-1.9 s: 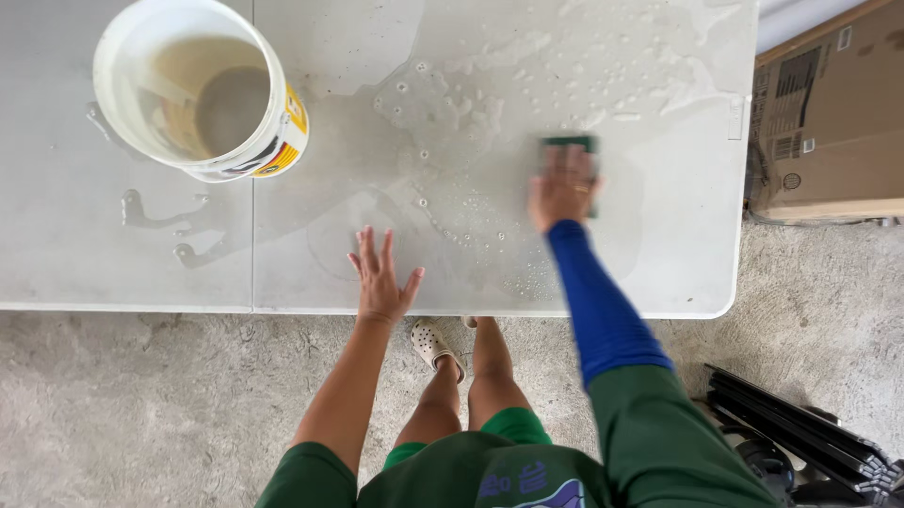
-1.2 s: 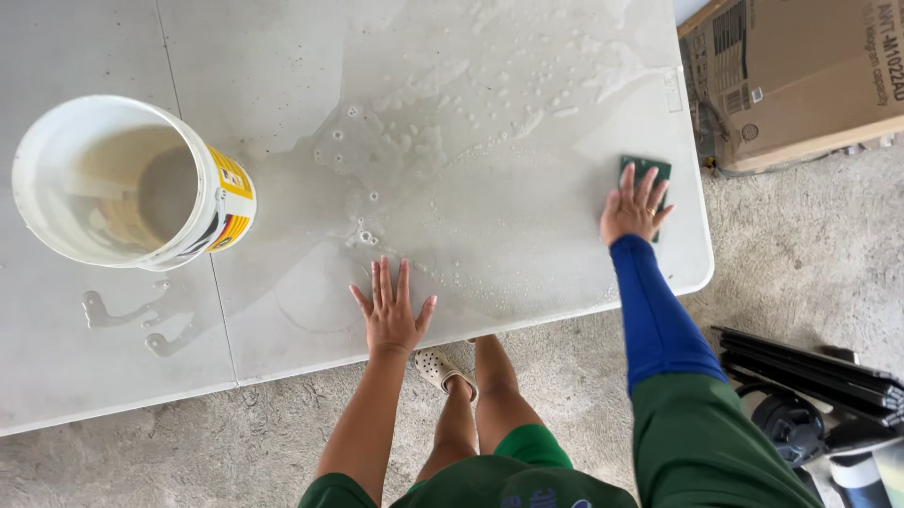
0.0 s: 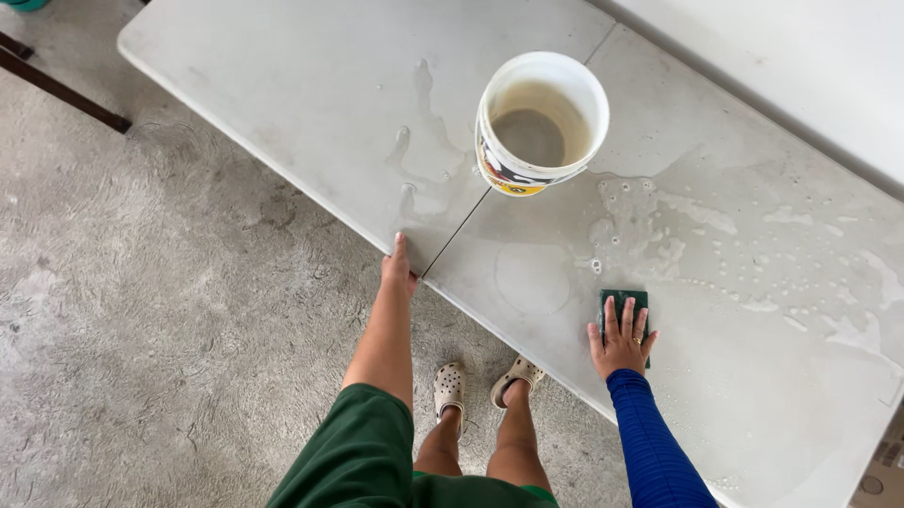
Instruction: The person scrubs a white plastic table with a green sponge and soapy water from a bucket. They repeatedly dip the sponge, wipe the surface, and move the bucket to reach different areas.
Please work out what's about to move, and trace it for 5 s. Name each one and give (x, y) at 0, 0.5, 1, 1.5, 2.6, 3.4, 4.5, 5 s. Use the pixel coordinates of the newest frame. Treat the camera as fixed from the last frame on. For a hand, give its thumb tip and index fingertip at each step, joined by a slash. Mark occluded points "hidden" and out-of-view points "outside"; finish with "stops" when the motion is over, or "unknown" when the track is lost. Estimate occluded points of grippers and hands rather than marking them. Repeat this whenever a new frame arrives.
green scouring sponge: (623, 326) (609, 331) (603, 367) (640, 287) (847, 304) (816, 273) (798, 461) (581, 376)
white plastic folding table: (523, 152) (503, 160) (494, 158) stops
left hand: (398, 220)/(399, 239) (380, 248)/(370, 269) (522, 303)/(520, 272) (583, 277)/(585, 242) (540, 292)/(542, 255) (525, 291)/(528, 254) (555, 266)/(564, 229) (574, 259)/(581, 226)
right hand: (588, 321)/(610, 292) (579, 331)/(593, 303) (571, 368)/(576, 339) (606, 289)/(609, 262) (836, 283)/(857, 271) (797, 250)/(824, 236) (794, 436)/(822, 432) (557, 363)/(581, 345)

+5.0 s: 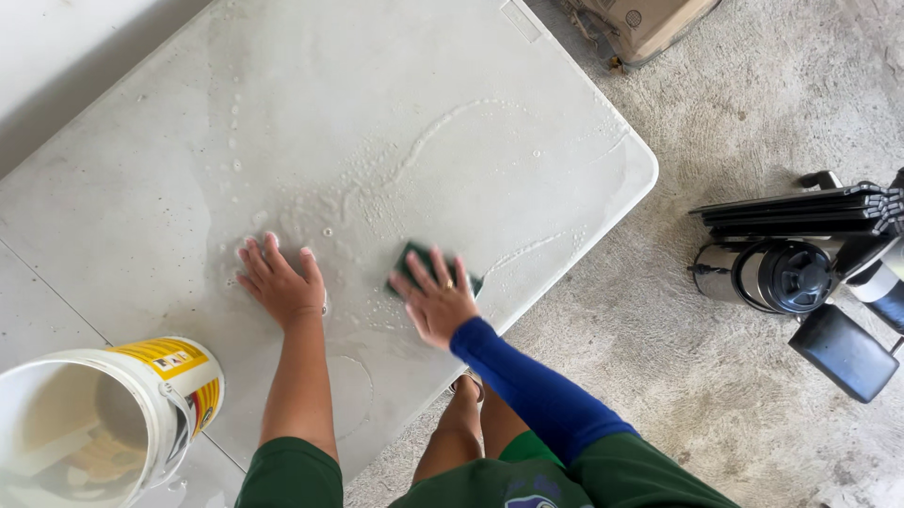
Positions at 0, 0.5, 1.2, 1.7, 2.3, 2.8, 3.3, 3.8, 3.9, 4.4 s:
green scouring sponge: (432, 281) (617, 152) (343, 321) (435, 213) stops
white plastic bucket with yellow label: (102, 428) (102, 428) (57, 425) outside outside outside outside (97, 507) outside outside
left hand: (304, 250)/(265, 233) (348, 345)/(329, 326) (153, 442)/(166, 449) (152, 505)/outside (145, 505)/outside outside outside outside outside outside
right hand: (413, 302)/(401, 271) (591, 153)/(602, 120) (342, 352)/(309, 342) (425, 235)/(405, 210) stops

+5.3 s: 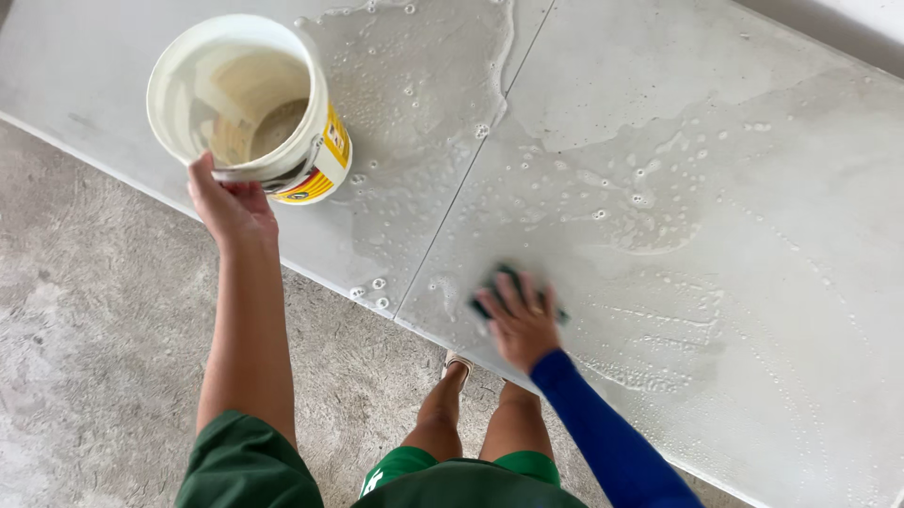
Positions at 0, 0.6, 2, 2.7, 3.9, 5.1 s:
green scouring sponge: (517, 303) (674, 217) (540, 137) (848, 194) (652, 130) (509, 265)
white plastic bucket with yellow label: (250, 110) (283, 139) stops
left hand: (208, 155)/(214, 159) (399, 269)/(383, 264) (497, 165)/(474, 131) (499, 175)/(472, 136) (492, 177)/(468, 137) (408, 330)/(390, 293)
right hand: (495, 322)/(485, 291) (647, 220)/(665, 185) (514, 154)/(508, 117) (832, 176)/(872, 159) (624, 136)/(633, 103) (486, 274)/(490, 240)

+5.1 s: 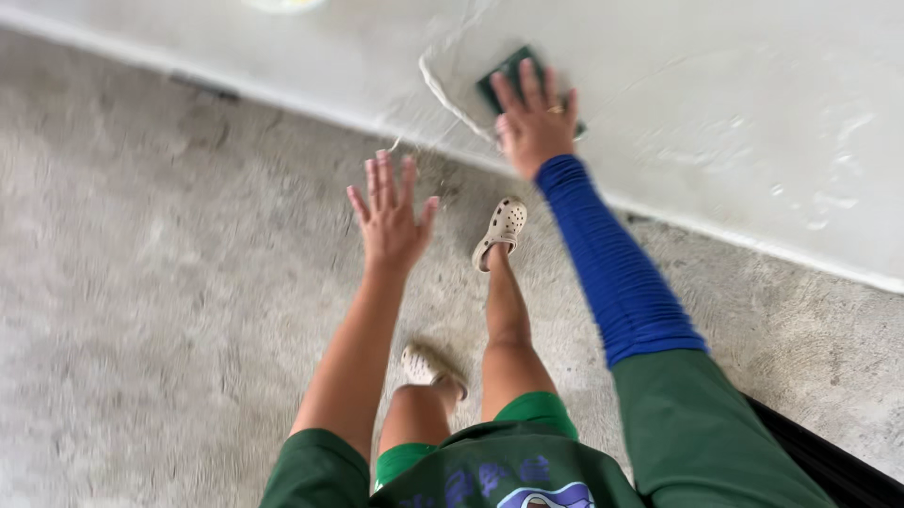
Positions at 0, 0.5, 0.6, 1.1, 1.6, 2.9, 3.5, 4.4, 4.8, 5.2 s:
green scouring sponge: (530, 99) (500, 99) (493, 99) (459, 99) (436, 24) (353, 52) outside outside outside outside
white plastic bucket with yellow label: (285, 4) (285, 4) (285, 4) (285, 4) (285, 4) outside outside outside outside outside
left hand: (429, 196)/(400, 159) (328, 365)/(301, 357) (341, 380)/(315, 372) (308, 370)/(280, 361) (241, 118)/(256, 126) outside outside outside outside outside

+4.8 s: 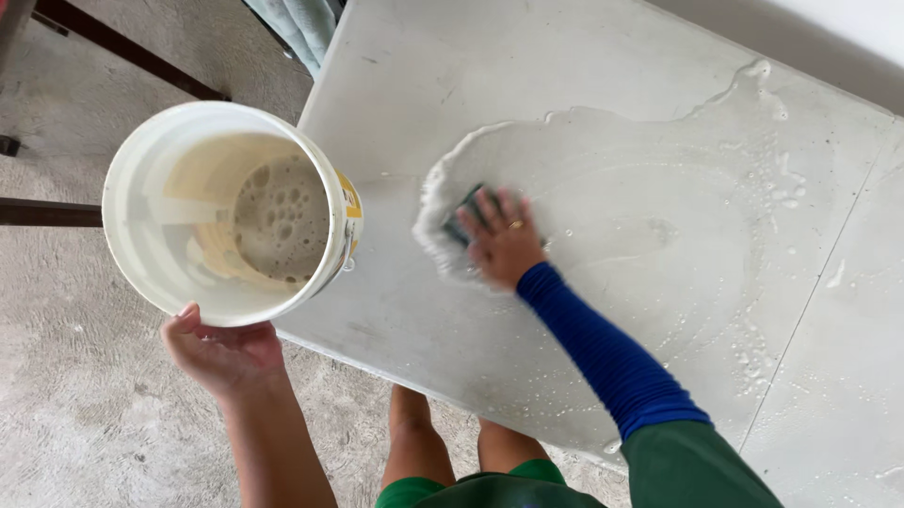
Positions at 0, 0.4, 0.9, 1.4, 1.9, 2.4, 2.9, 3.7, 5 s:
green scouring sponge: (489, 227) (329, 316) (445, 178) (593, 282) (593, 282) (593, 282) (593, 282) (566, 476) (426, 334)
white plastic bucket with yellow label: (230, 214) (164, 210) (274, 211) (491, 213) (458, 143) (458, 143) (458, 143) (458, 143) (171, 456)
white plastic folding table: (805, 303) (805, 303) (805, 303) (805, 303) (808, 307) (796, 326) (798, 420) (759, 454) (759, 454)
left hand: (192, 311)/(194, 272) (94, 312)/(108, 273) (167, 276)/(171, 233) (417, 264)/(412, 262) (338, 310)/(327, 318) (342, 375)/(344, 362) outside/(387, 503) outside outside
right hand: (470, 246)/(460, 208) (317, 352)/(289, 317) (419, 204)/(423, 158) (626, 336)/(657, 315) (714, 446)/(702, 440) (726, 474)/(692, 457) outside (543, 496)/(576, 466) (407, 378)/(396, 349)

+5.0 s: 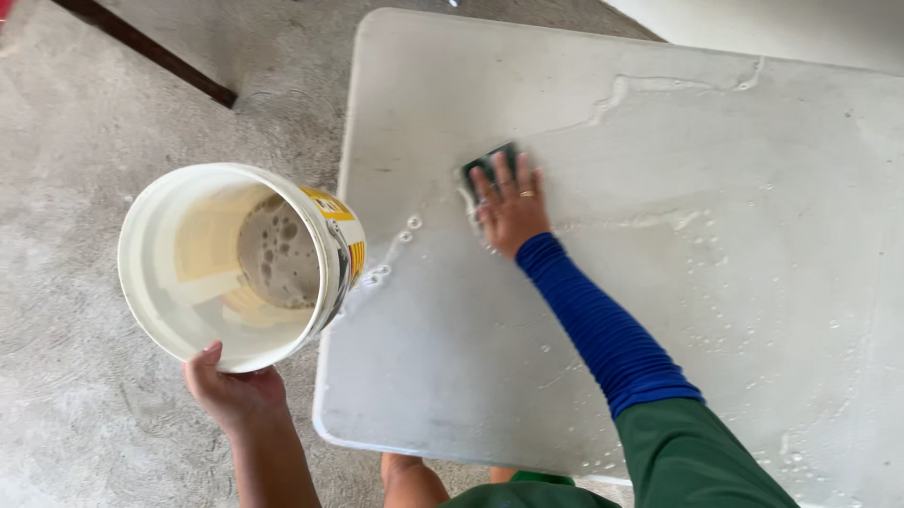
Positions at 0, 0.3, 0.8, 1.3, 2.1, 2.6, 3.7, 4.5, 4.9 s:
green scouring sponge: (499, 183) (384, 280) (422, 249) (520, 348) (815, 412) (641, 423) (861, 442) outside outside
white plastic bucket with yellow label: (240, 265) (196, 307) (247, 345) (329, 317) (571, 282) (651, 275) hidden hidden hidden
left hand: (212, 346)/(201, 305) (129, 408)/(122, 363) (149, 429)/(148, 396) (245, 382)/(231, 376) (536, 325)/(528, 307) (648, 424)/(653, 410) outside outside outside
right hand: (482, 209)/(478, 170) (373, 313)/(353, 279) (385, 282)/(384, 243) (485, 348)/(518, 324) (790, 397)/(831, 385) (618, 436)/(638, 406) outside outside outside

